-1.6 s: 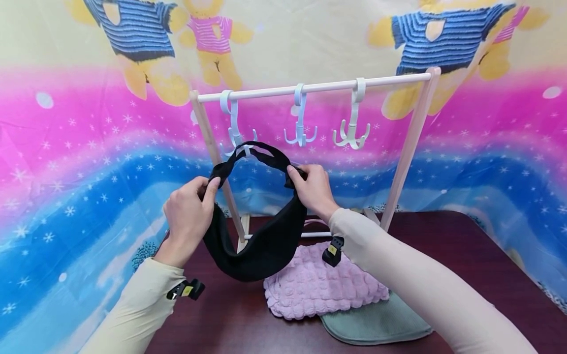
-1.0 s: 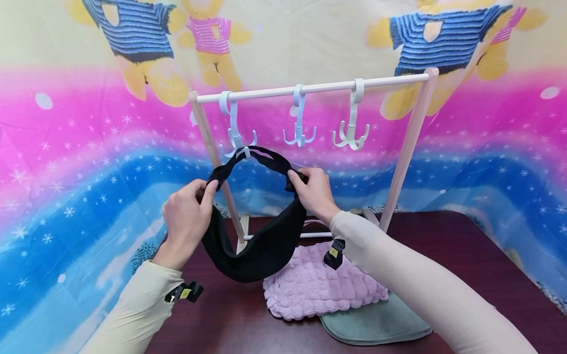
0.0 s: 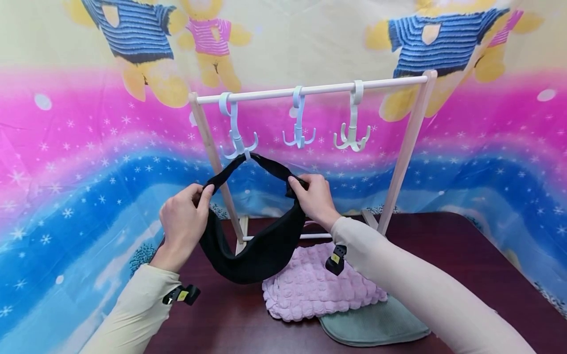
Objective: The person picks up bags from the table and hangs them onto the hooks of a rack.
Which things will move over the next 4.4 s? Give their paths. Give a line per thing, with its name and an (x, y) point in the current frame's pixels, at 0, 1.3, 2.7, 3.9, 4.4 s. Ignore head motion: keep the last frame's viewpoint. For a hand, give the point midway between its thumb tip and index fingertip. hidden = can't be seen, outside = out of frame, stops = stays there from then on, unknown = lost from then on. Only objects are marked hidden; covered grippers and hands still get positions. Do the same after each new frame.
left hand: (211, 192) (210, 194) (210, 195) (213, 200) (212, 204)
right hand: (294, 186) (285, 193) (277, 198) (276, 201) (281, 208)

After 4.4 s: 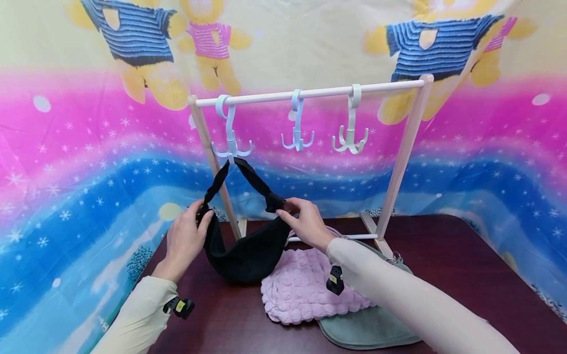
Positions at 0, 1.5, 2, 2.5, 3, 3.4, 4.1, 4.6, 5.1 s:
left hand: (211, 206) (208, 229) (207, 233) (204, 238) (204, 244) (205, 252) (211, 257) (217, 257) (219, 260)
right hand: (280, 210) (289, 220) (293, 223) (300, 227) (305, 231) (309, 233) (316, 237) (319, 240) (322, 241)

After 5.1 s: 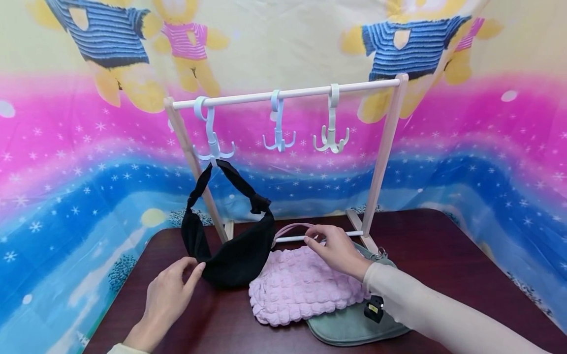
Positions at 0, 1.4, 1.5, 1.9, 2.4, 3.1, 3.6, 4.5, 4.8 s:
left hand: (204, 265) (238, 269) (240, 269) (251, 268) (259, 267) (272, 271) (278, 274) (273, 270) (272, 269)
right hand: (307, 240) (315, 242) (314, 242) (316, 243) (319, 245) (322, 247) (325, 246) (329, 244) (330, 244)

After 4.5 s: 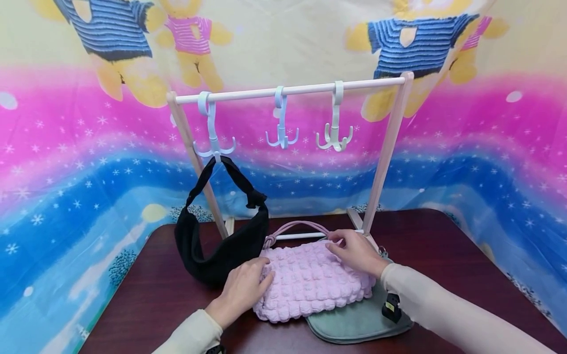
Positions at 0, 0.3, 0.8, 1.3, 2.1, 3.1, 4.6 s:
pink quilted handbag: (311, 280) (311, 280) (311, 280) (311, 280) (311, 280) (311, 278) (310, 304)
left hand: (273, 268) (273, 266) (271, 259) (270, 253) (273, 246) (279, 245) (276, 261)
right hand: (330, 242) (331, 242) (332, 240) (333, 238) (335, 232) (333, 238) (337, 256)

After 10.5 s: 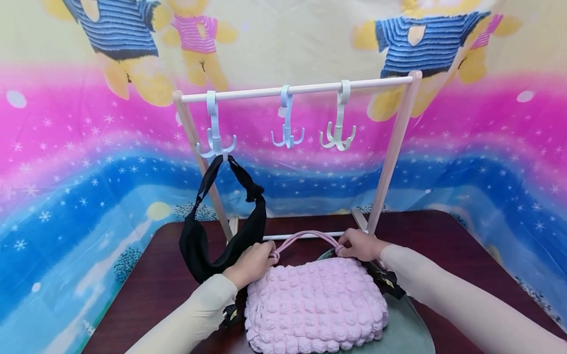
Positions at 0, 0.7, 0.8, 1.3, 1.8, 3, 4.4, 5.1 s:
left hand: (279, 258) (280, 257) (280, 257) (279, 256) (279, 255) (277, 252) (277, 250) (276, 247)

